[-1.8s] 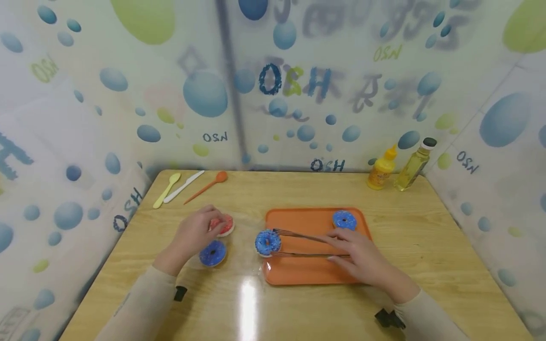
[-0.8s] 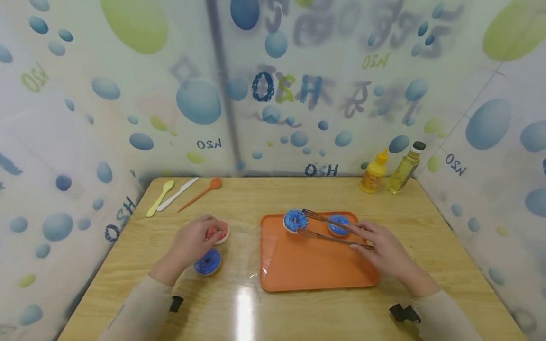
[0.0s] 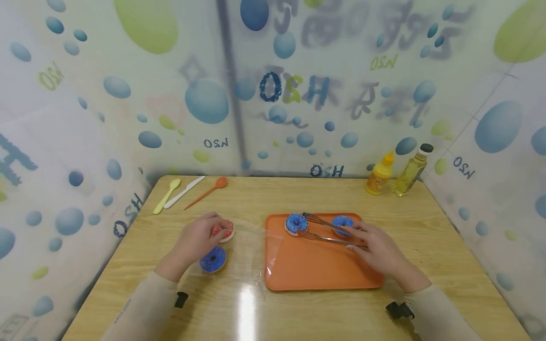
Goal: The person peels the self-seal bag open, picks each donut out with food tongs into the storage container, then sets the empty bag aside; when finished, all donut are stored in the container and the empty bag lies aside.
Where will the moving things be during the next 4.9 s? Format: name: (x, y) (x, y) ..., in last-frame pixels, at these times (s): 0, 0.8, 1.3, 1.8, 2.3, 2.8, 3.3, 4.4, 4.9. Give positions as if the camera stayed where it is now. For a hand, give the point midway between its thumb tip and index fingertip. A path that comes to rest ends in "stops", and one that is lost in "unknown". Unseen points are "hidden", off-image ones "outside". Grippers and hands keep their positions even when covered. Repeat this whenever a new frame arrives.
metal food tongs: (337, 234) (337, 236) (309, 254) (286, 253) (271, 245) (269, 238) (263, 239) (286, 246) (303, 253)
red sprinkled donut: (223, 230) (223, 230) (223, 230) (223, 230) (223, 230) (223, 230) (223, 230) (239, 239) (257, 243)
right hand: (340, 238) (340, 243) (316, 258) (289, 257) (272, 249) (267, 241) (260, 241) (285, 249) (305, 256)

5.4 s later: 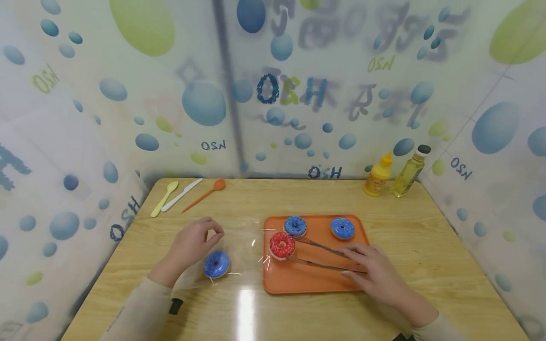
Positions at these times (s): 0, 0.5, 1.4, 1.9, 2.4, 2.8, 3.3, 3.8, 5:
metal food tongs: (331, 258) (359, 257) (391, 262) (395, 264) (394, 260) (367, 254) (330, 253) (305, 250) (271, 255)
red sprinkled donut: (282, 246) (309, 245) (338, 253) (343, 257) stops
right hand: (335, 262) (364, 261) (396, 265) (401, 266) (398, 264) (371, 259) (335, 257) (309, 255) (272, 256)

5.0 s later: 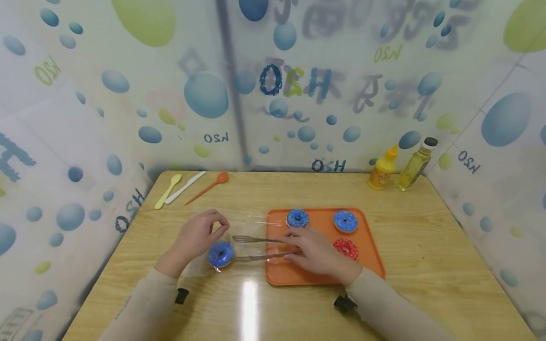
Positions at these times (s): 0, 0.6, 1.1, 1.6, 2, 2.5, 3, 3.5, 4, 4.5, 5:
metal food tongs: (273, 248) (260, 249) (262, 249) (285, 250) (303, 254) (329, 255) (340, 260) (343, 261) (352, 254) (396, 240) (417, 236)
blue donut with light sprinkles: (221, 255) (217, 253) (219, 252) (239, 250) (258, 250) (282, 249) (291, 253) stops
clear self-seal plastic bag: (234, 244) (233, 245) (232, 245) (232, 244) (232, 245) (232, 245) (232, 244) (231, 245) (230, 246) (221, 249) (217, 248)
left hand: (223, 228) (224, 228) (222, 231) (221, 232) (220, 232) (219, 231) (218, 231) (217, 232) (216, 233) (209, 237) (208, 236)
right hand: (275, 249) (264, 248) (266, 249) (289, 252) (310, 257) (333, 260) (344, 265) (347, 265) (356, 259) (399, 245) (423, 244)

